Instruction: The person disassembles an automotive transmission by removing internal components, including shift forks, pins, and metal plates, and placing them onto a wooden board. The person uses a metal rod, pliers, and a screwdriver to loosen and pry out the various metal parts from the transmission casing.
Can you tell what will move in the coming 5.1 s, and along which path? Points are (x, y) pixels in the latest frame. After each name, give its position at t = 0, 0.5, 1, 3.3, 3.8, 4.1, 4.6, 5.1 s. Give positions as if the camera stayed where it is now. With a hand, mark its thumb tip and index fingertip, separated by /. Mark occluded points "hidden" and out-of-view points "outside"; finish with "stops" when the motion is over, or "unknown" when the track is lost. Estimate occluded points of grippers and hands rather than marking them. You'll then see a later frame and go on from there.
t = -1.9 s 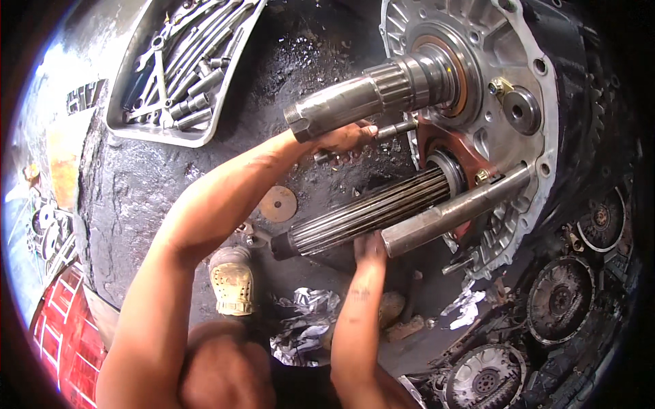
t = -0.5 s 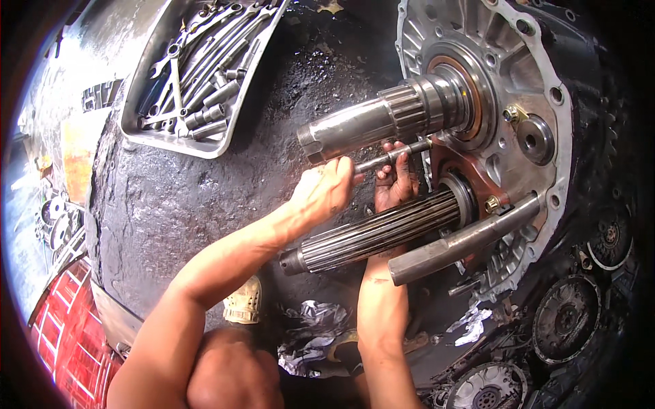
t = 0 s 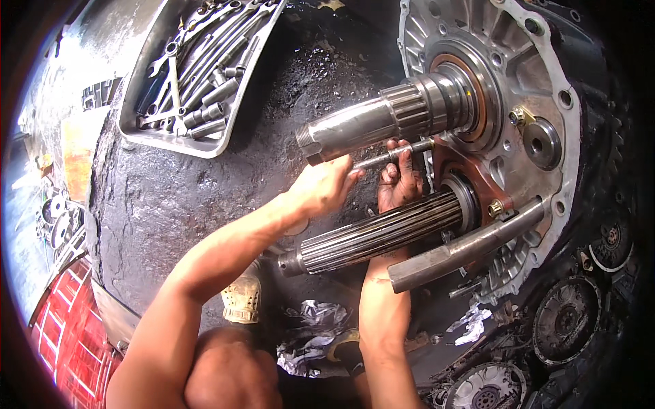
left hand: (363, 172)/(346, 170) (368, 174)/(347, 177) (366, 163)/(349, 174) (363, 163)/(363, 152) (358, 155)/(359, 169) (356, 155)/(358, 161) (361, 168)/(359, 162) (372, 162)/(368, 157)
right hand: (410, 153)/(406, 143) (413, 152)/(411, 141) (417, 152)/(414, 140) (391, 155)/(387, 151) (397, 156)/(393, 148) (402, 153)/(398, 145) (403, 152)/(401, 145) (410, 148)/(403, 143)

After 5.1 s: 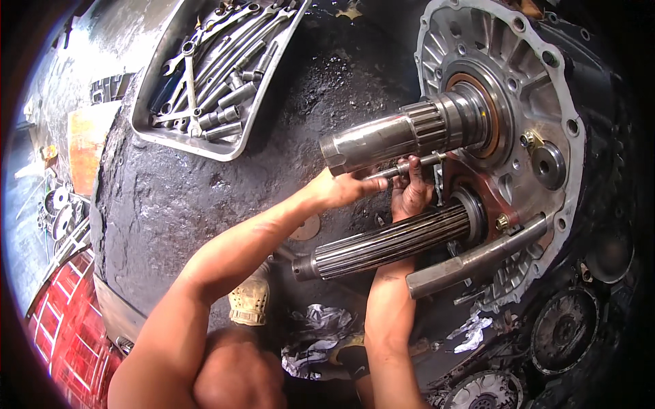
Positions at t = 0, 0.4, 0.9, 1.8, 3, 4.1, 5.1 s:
steel socket with extension bar: (389, 172) (384, 170) (380, 171) (345, 178) stops
left hand: (383, 173)/(378, 167) (389, 175)/(376, 168) (370, 178)/(359, 188) (334, 181)/(324, 197) (338, 188)/(325, 204) (339, 191)/(326, 207) (334, 194)/(324, 207)
right hand: (419, 160)/(412, 154) (411, 158)/(412, 154) (442, 156)/(432, 147) (442, 165)/(436, 151) (438, 160)/(430, 152) (435, 161)/(425, 151) (442, 165)/(435, 151)

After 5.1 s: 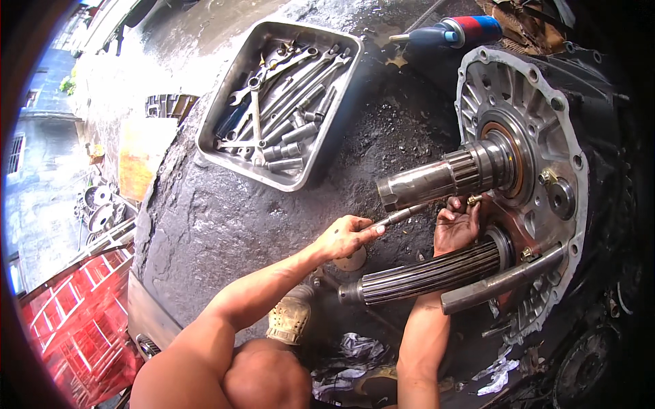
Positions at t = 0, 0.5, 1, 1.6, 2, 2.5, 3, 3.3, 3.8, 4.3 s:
steel socket with extension bar: (394, 218) (389, 219) (369, 215) (371, 221) (367, 213) (290, 186) (203, 200) (301, 260) (357, 320) (425, 308)
brass-coloured hex bolt: (474, 199) hidden hidden hidden hidden (333, 311) hidden hidden hidden hidden
left hand: (383, 230)/(372, 242) (379, 230)/(370, 242) (364, 225)/(352, 239) (371, 226)/(359, 240) (359, 225)/(351, 238) (282, 208)/(284, 225) (208, 219)/(221, 236) (287, 276)/(285, 286) (351, 334)/(338, 318) (413, 321)/(404, 304)
right hand: (481, 207)/(475, 194) (450, 202)/(451, 207) (437, 188)/(446, 181) (440, 180)/(449, 178) (431, 208)/(440, 199) (328, 313)/(333, 304) (243, 201)/(247, 180) (370, 363)/(370, 346) (436, 350)/(440, 338) (542, 334)/(548, 328)

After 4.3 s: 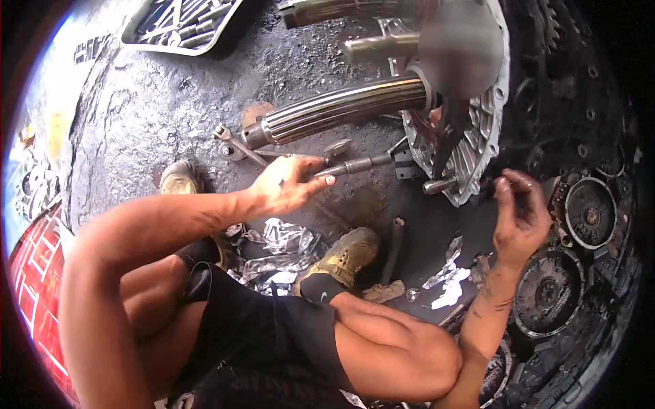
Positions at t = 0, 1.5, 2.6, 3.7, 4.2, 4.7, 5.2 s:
steel socket with extension bar: (346, 168) (377, 77) (329, 73) (307, 73) (311, 69) hidden hidden
left hand: (333, 180)/(320, 170) (365, 99)/(372, 68) (325, 85)/(324, 64) (299, 55)/(306, 94) (301, 51)/(317, 69) (305, 65)/(300, 87) (300, 60)/(303, 94)
right hand: (501, 179)/(505, 172) (488, 257)/(503, 229) (376, 66)/(365, 48) (322, 73)/(322, 60) (318, 70)/(321, 56) (322, 73)/(324, 62) (315, 68)/(323, 60)

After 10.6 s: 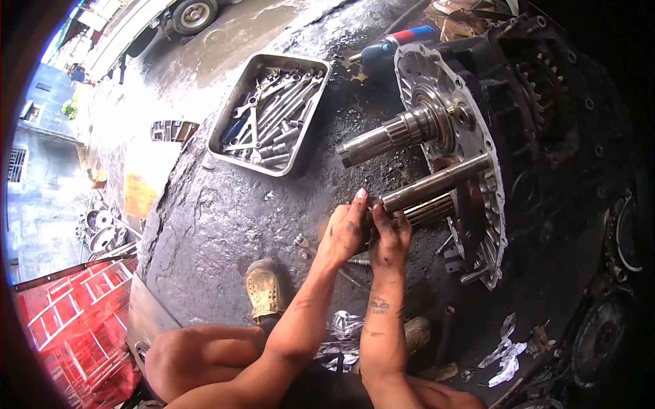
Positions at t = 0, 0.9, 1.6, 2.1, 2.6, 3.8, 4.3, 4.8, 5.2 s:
steel socket with extension bar: hidden hidden hidden (402, 213) (395, 211) (367, 187) (370, 190) stops
left hand: (360, 189)/(369, 225) (364, 190)/(370, 223) (373, 197)/(374, 223) (397, 216)/(382, 227) (391, 217)/(374, 215) (358, 212)/(349, 212) (359, 215)/(350, 213) stops
right hand: (373, 209)/(378, 196) (372, 211)/(380, 198) (396, 208)/(397, 186) (464, 192)/(455, 169) (467, 184)/(458, 164) (460, 194)/(454, 174) stops

